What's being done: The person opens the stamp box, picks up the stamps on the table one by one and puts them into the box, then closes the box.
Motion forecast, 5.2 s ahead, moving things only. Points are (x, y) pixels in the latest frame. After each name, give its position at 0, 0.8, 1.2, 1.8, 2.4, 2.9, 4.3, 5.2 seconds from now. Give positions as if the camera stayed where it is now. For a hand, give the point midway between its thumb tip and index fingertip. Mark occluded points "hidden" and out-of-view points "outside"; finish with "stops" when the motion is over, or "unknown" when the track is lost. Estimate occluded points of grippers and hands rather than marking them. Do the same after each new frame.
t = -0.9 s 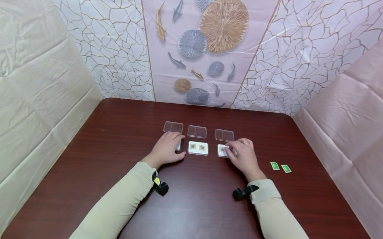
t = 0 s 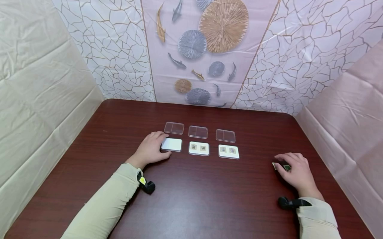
green postage stamp: (276, 166) (275, 164) (268, 156) (231, 143) (195, 140) (173, 141) (166, 143) (166, 143)
right hand: (278, 161) (277, 163) (272, 154) (235, 143) (199, 139) (178, 139) (171, 140) (227, 145)

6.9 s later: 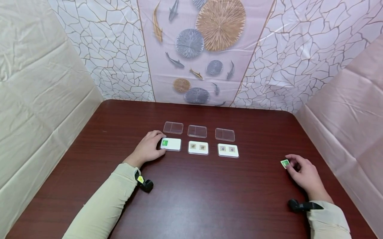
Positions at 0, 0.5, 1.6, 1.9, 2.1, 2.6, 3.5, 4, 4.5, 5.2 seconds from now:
green postage stamp: (285, 163) (264, 151) (196, 136) (181, 138) (176, 140) (174, 143) stops
clear plastic box lid: (173, 127) (173, 127) (173, 127) (173, 127) (173, 127) (173, 127) (173, 127) (172, 128) (171, 135) (170, 142)
right hand: (288, 161) (269, 148) (202, 134) (186, 136) (181, 137) (178, 141) (181, 128) (178, 129) (178, 136) (178, 142)

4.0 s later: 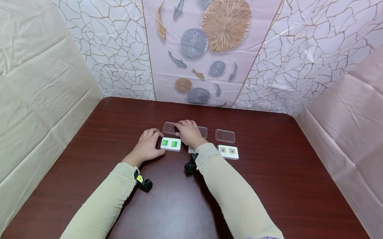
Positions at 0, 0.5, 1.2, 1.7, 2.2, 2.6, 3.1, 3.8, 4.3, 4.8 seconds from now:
clear plastic box lid: (172, 128) (171, 135) (171, 143) stops
clear plastic box lid: (202, 131) (202, 131) (202, 131) (202, 131) (202, 131) (200, 132) (199, 132) (200, 137) (200, 147) (200, 148)
left hand: (168, 142) (168, 138) (169, 142) (170, 142) (170, 142) (171, 143) (185, 144) (193, 147) stops
right hand: (179, 129) (179, 136) (178, 143) (178, 145) (178, 146) (184, 136) (203, 131) (206, 138) (205, 146) (205, 149)

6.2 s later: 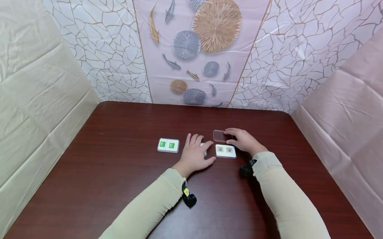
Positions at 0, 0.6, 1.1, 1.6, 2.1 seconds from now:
clear plastic box lid: (223, 136) (226, 143) (226, 151) stops
right hand: (229, 137) (233, 143) (232, 152) stops

